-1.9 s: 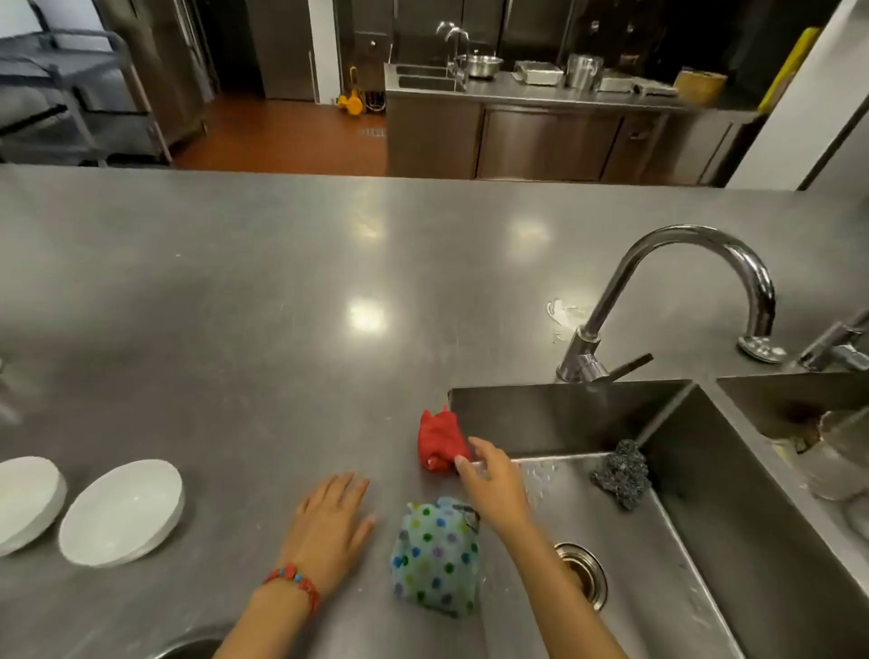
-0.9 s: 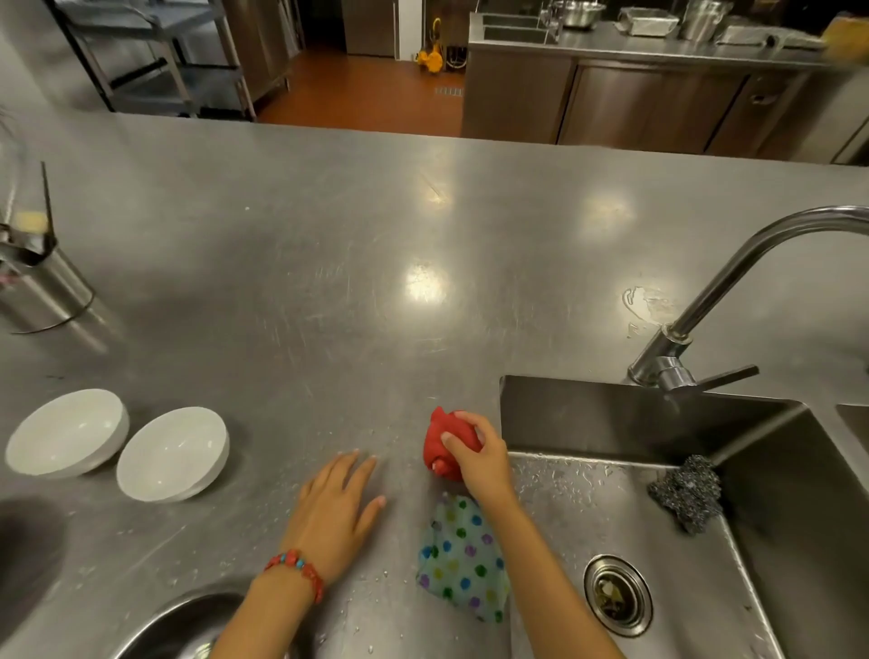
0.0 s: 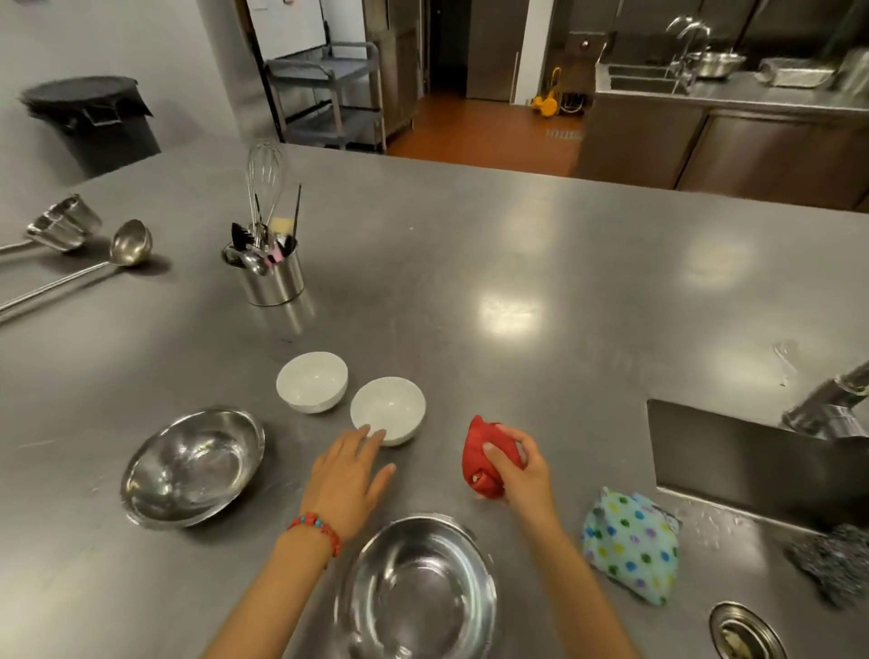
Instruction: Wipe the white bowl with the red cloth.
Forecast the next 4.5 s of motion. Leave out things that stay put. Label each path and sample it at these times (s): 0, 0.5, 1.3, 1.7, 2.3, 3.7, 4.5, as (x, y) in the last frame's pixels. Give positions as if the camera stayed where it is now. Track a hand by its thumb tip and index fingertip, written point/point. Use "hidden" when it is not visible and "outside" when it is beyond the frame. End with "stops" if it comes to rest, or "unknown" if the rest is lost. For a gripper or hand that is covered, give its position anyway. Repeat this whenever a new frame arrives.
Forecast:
red cloth: (487, 455) (427, 442) (409, 400) (392, 437) (392, 458) (432, 429) (341, 380)
white bowl: (388, 409) (388, 409) (392, 413) (398, 430) (398, 444) (387, 425) (379, 423)
left hand: (391, 459)/(380, 421) (360, 418)/(348, 405) (380, 418)/(381, 396) (383, 414)/(391, 398) (378, 430)/(393, 408) (371, 411)/(372, 408) (299, 369)/(306, 375)
right hand: (482, 446)/(494, 428) (431, 432)/(443, 419) (409, 401)/(421, 376) (387, 433)/(395, 413) (382, 450)/(383, 435) (433, 418)/(449, 406) (340, 373)/(358, 361)

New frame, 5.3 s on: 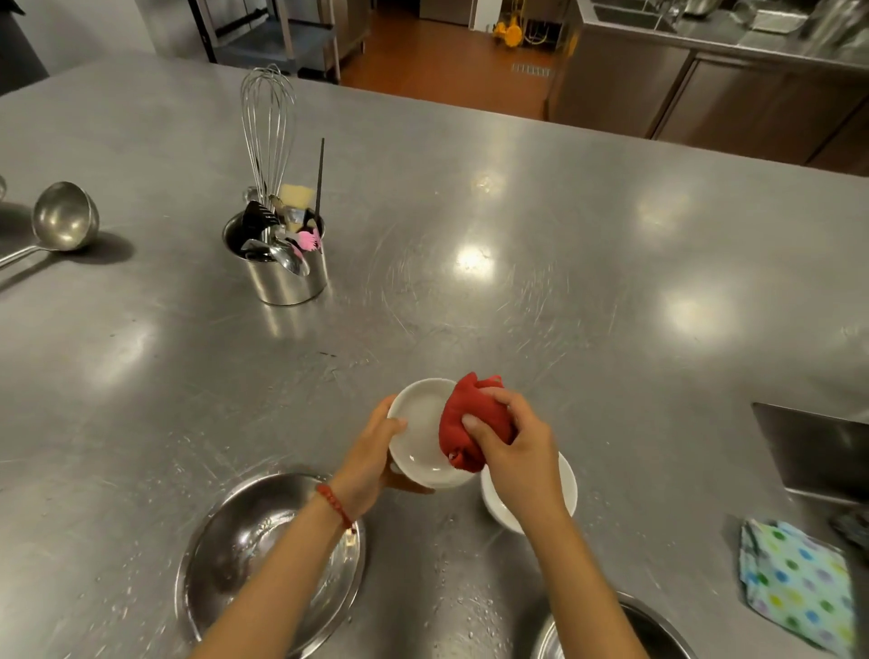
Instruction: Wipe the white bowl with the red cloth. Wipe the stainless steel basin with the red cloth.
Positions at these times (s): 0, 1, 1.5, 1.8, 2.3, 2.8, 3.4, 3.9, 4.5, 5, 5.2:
red cloth: (471, 421) (468, 492) (462, 513) (511, 466) (554, 493) (678, 634) outside outside outside outside outside
white bowl: (432, 432) (477, 487) (467, 489) (435, 450) (430, 432) (426, 439) stops
stainless steel basin: (631, 636) (631, 636) (631, 636) (631, 636) (631, 636) (631, 636) outside outside outside outside outside
left hand: (412, 413)/(420, 396) (440, 462)/(461, 443) (433, 471)/(441, 438) (397, 431)/(407, 412) (393, 422)/(395, 415) (453, 525)/(443, 504) outside outside outside outside outside
right hand: (463, 413)/(473, 388) (459, 480)/(442, 464) (451, 493)/(449, 486) (510, 453)/(518, 433) (552, 482)/(562, 456) (665, 616)/(688, 593) outside outside outside/(628, 633) outside outside

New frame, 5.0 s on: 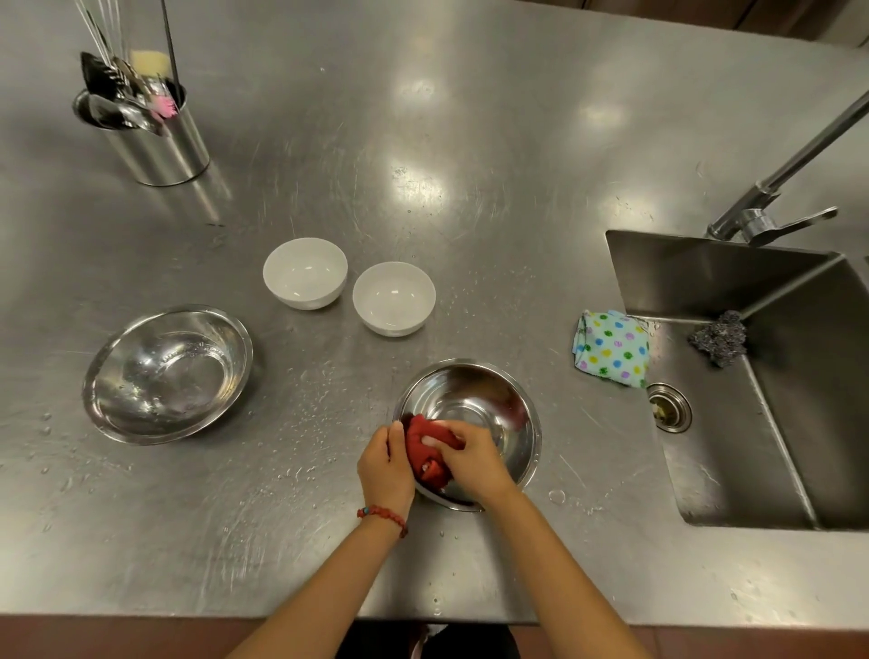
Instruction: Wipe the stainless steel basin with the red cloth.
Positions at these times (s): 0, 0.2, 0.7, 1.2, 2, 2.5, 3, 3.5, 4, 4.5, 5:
red cloth: (429, 448) (438, 470) (437, 424) (447, 405) (529, 398) (512, 472) (450, 461) (286, 443) (186, 377) (149, 374) (152, 402)
stainless steel basin: (168, 374) (168, 374) (168, 374) (168, 374) (168, 374) (168, 374) (168, 374) (168, 374) (190, 374) (204, 381) (203, 384)
left hand: (391, 420)/(407, 444) (391, 422)/(403, 448) (402, 430)/(416, 454) (412, 396)/(421, 422) (408, 407)/(422, 432) (409, 416)/(423, 447) (384, 440)/(380, 431) (141, 465)/(141, 443) (91, 391)/(97, 388) (108, 376)/(122, 401) (111, 383)/(112, 404)
right hand: (425, 438)/(421, 425) (426, 462)/(419, 445) (432, 419)/(434, 403) (443, 398)/(452, 382) (530, 394)/(535, 373) (507, 464)/(512, 438) (447, 453)/(449, 424) (282, 439)/(281, 413) (174, 376)/(188, 349) (143, 370)/(144, 353) (143, 399)/(137, 390)

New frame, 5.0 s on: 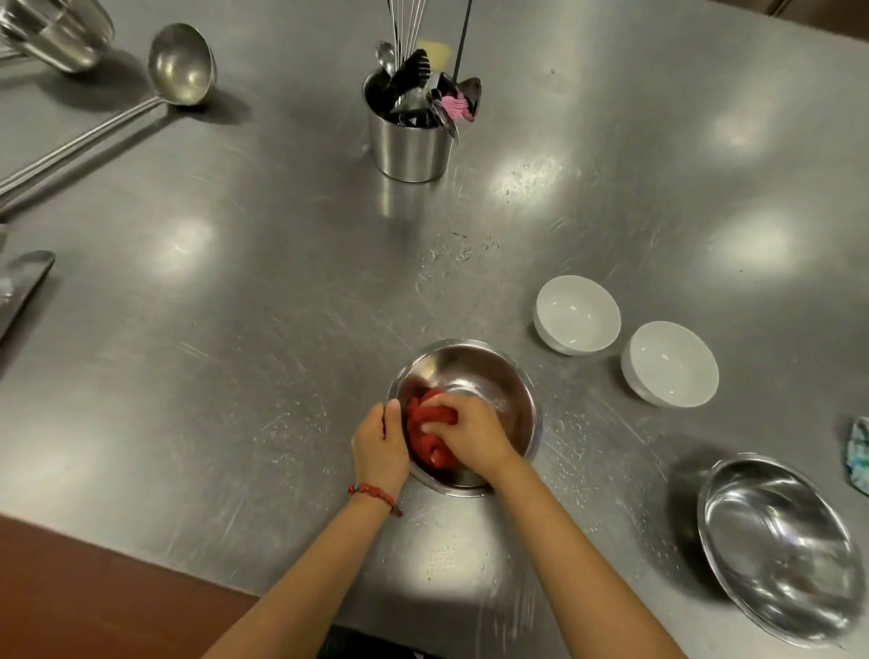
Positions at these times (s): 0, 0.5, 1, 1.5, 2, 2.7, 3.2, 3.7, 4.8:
red cloth: (432, 429) (463, 439) (431, 450) (419, 415) (440, 405) (447, 400) (466, 389) (434, 408) (552, 415)
stainless steel basin: (466, 416) (465, 416) (464, 424) (462, 418) (475, 424) (485, 427) (473, 427) (472, 418) (480, 434)
left hand: (391, 399)/(404, 427) (387, 402)/(400, 431) (384, 414)/(406, 434) (384, 413)/(405, 429) (415, 438)/(416, 477) (410, 395)/(415, 428) (405, 401)/(411, 437) (399, 402)/(414, 432) (406, 414)/(415, 453)
right hand: (424, 425)/(416, 413) (459, 435)/(453, 415) (422, 441)/(414, 427) (414, 405)/(416, 390) (439, 393)/(442, 383) (446, 391)/(450, 383) (463, 382)/(476, 371) (431, 399)/(434, 381) (554, 408)/(549, 387)

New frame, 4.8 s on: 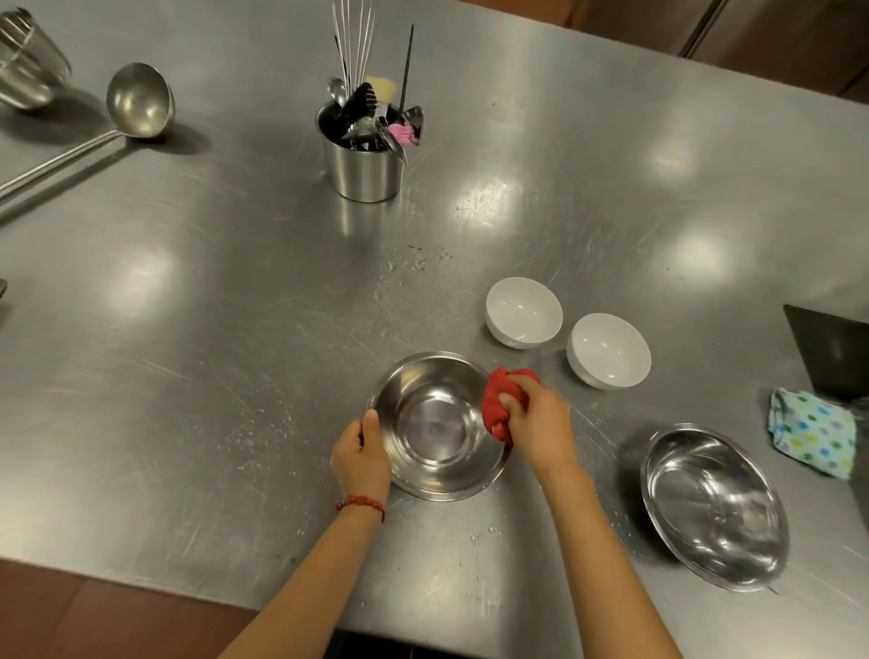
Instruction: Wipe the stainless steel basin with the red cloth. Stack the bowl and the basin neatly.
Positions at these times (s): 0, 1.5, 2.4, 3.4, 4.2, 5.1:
red cloth: (505, 401) (534, 457) (779, 471) (778, 343) (798, 345) (798, 345)
left hand: (369, 411)/(378, 445) (383, 428)/(370, 430) (703, 431)/(667, 408) (746, 346)/(735, 320) (758, 367)/(739, 335) (646, 500)/(631, 455)
right hand: (505, 394)/(501, 376) (531, 451)/(541, 428) (784, 463)/(800, 440) (783, 336)/(787, 321) (811, 367)/(815, 344) (738, 527)/(744, 491)

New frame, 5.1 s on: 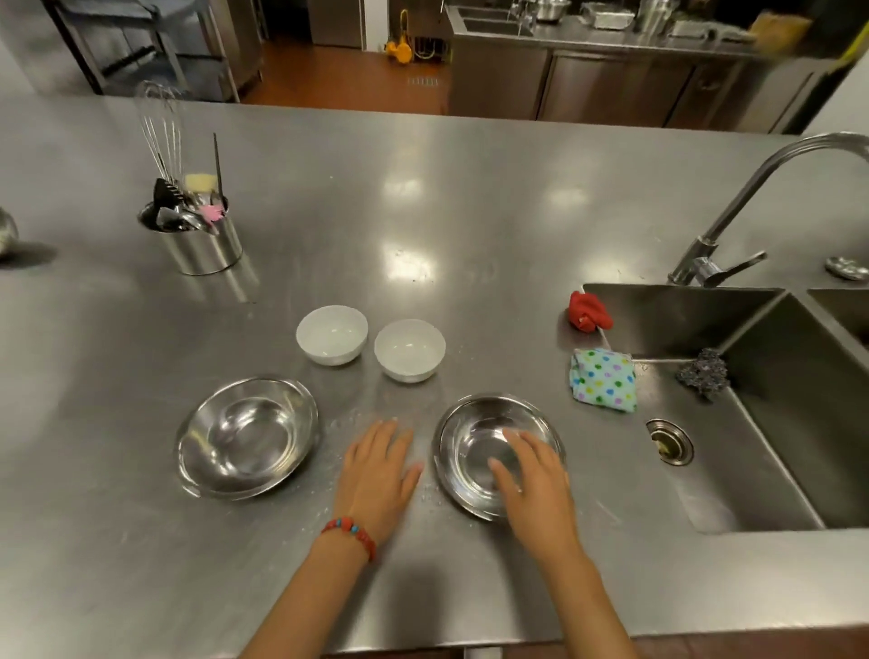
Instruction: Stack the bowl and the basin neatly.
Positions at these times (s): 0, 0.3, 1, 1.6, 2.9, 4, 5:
white bowl: (409, 349) (409, 349) (409, 349) (409, 349) (409, 349) (410, 347) (372, 333)
white bowl: (333, 334) (333, 334) (333, 334) (333, 334) (333, 334) (335, 333) (285, 312)
stainless steel basin: (494, 454) (494, 454) (499, 457) (464, 434) (268, 439) (258, 453) (258, 453)
left hand: (418, 459)/(408, 425) (406, 496)/(398, 459) (439, 467)/(440, 463) (400, 461)/(403, 454) (181, 454)/(172, 451) (314, 333)/(319, 329) (259, 327)/(267, 301)
right hand: (491, 461)/(500, 430) (499, 511)/(512, 479) (551, 478)/(551, 504) (524, 449)/(530, 477) (305, 430)/(311, 449) (432, 358)/(441, 352) (402, 347)/(403, 331)

